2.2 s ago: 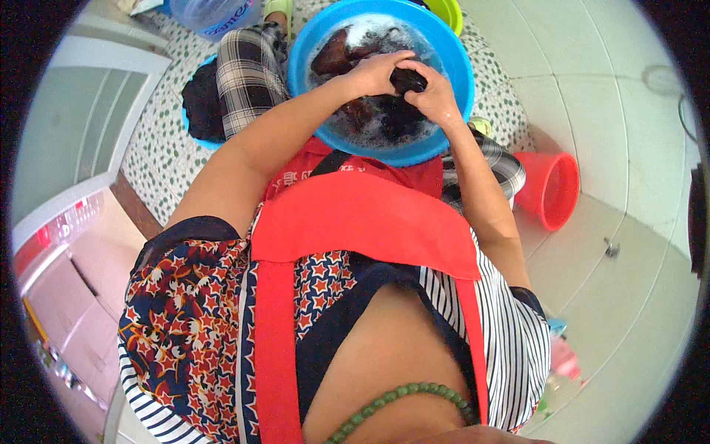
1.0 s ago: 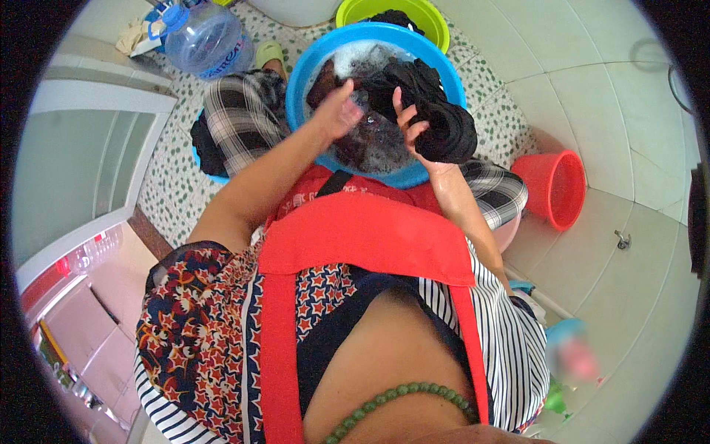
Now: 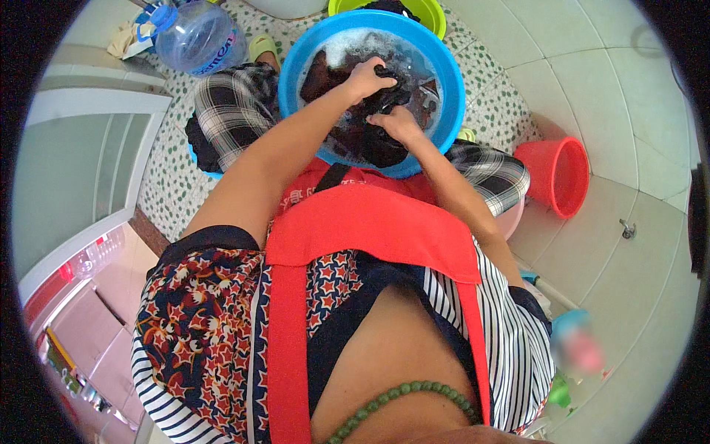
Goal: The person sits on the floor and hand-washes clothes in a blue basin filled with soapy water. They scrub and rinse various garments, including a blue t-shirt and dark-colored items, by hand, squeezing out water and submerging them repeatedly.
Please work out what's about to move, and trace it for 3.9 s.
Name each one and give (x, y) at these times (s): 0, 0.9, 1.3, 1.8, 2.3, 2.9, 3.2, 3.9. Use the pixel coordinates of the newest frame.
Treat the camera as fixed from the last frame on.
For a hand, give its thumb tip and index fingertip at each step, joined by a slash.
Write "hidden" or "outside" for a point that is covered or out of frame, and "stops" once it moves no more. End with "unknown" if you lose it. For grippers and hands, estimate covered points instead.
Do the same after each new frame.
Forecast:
black garment with white tag: (386, 113) (436, 64) (405, 82) (388, 96) (390, 110) (382, 93) (396, 41) outside
dark brown garment: (338, 100) (338, 100) (338, 100) (338, 100) (338, 100) (338, 100) (338, 100) (356, 98)
left hand: (394, 82)/(382, 65) (450, 51)/(435, 5) (379, 54)/(365, 43) (383, 72)/(403, 75) (397, 93)/(401, 98) (386, 79)/(394, 84) outside (352, 67)/(345, 52)
right hand: (370, 117)/(385, 121) (428, 90)/(386, 87) (444, 86)/(444, 74) (385, 106)/(386, 96) (363, 158)/(355, 145) (364, 136)/(364, 120) (438, 52)/(425, 50) (435, 2)/(417, 2)

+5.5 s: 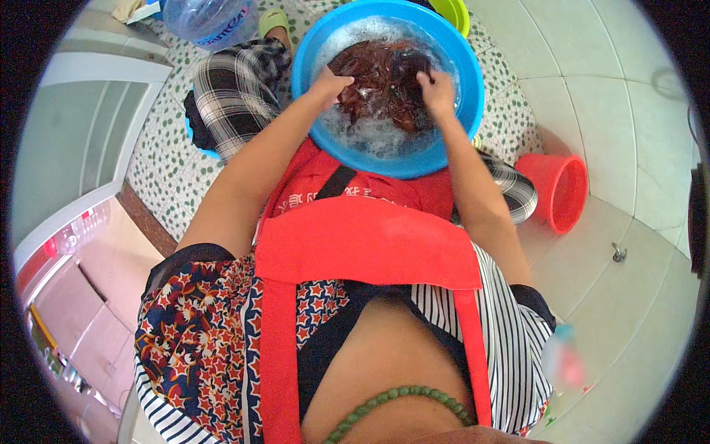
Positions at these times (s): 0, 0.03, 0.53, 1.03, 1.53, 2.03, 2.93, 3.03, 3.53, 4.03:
dark brown garment: (380, 83) (378, 83) (383, 82) (384, 82) (385, 86) (383, 82) (373, 87) (373, 86) (366, 90) (382, 91)
left hand: (351, 78)/(336, 68) (353, 78)/(336, 67) (381, 71)/(397, 82) (381, 83)/(395, 89) (387, 58)/(405, 71) (375, 97)/(385, 101) (387, 74)/(404, 78) (404, 79)/(418, 88) (369, 96)/(382, 103) (361, 104)/(369, 107)
right hand: (416, 75)/(425, 74) (412, 84)/(423, 78) (344, 110)/(350, 109) (347, 97)/(360, 98) (379, 95)/(394, 75) (354, 107)/(359, 102) (384, 105)/(392, 83) (396, 94)/(398, 84) (344, 129)/(345, 127) (343, 113)/(344, 113)

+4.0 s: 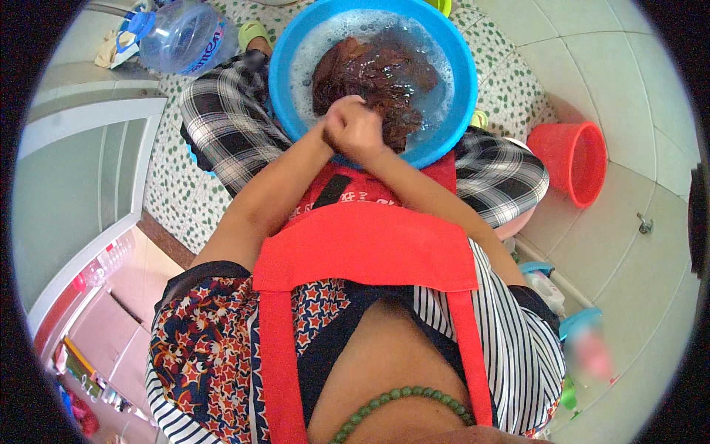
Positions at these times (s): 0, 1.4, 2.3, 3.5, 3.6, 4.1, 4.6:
dark brown garment: (374, 83) (375, 92) (390, 93) (376, 94) (370, 96) (366, 111) (380, 89)
left hand: (354, 101)/(363, 102) (363, 115)/(351, 100) (360, 77)/(370, 95) (360, 63)/(352, 71) (366, 81)/(346, 83) (373, 74)/(369, 75) (359, 32)/(383, 40)
right hand: (331, 115)/(333, 114) (410, 60)/(415, 43) (415, 47)/(426, 45) (411, 63)/(423, 57) (393, 86)/(402, 65) (398, 86)/(405, 79) (433, 59)/(410, 56)

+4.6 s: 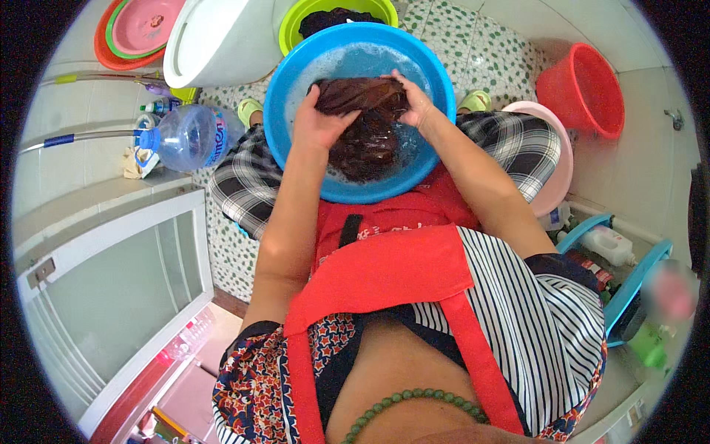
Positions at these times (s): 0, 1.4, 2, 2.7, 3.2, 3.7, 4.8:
dark brown garment: (364, 120) (361, 130) (360, 134) (365, 130) (370, 140) (367, 128) (372, 132)
left hand: (316, 83)/(341, 78) (329, 98)/(365, 91) (353, 117)/(366, 112) (353, 114)/(343, 125) (346, 97)/(363, 99) (363, 116)/(367, 115) (349, 110)/(361, 103)
right hand: (395, 70)/(377, 77) (350, 117)/(347, 102) (358, 101)/(360, 108) (385, 99)/(389, 91) (371, 105)/(374, 99) (374, 109)/(383, 109) (344, 123)/(351, 113)

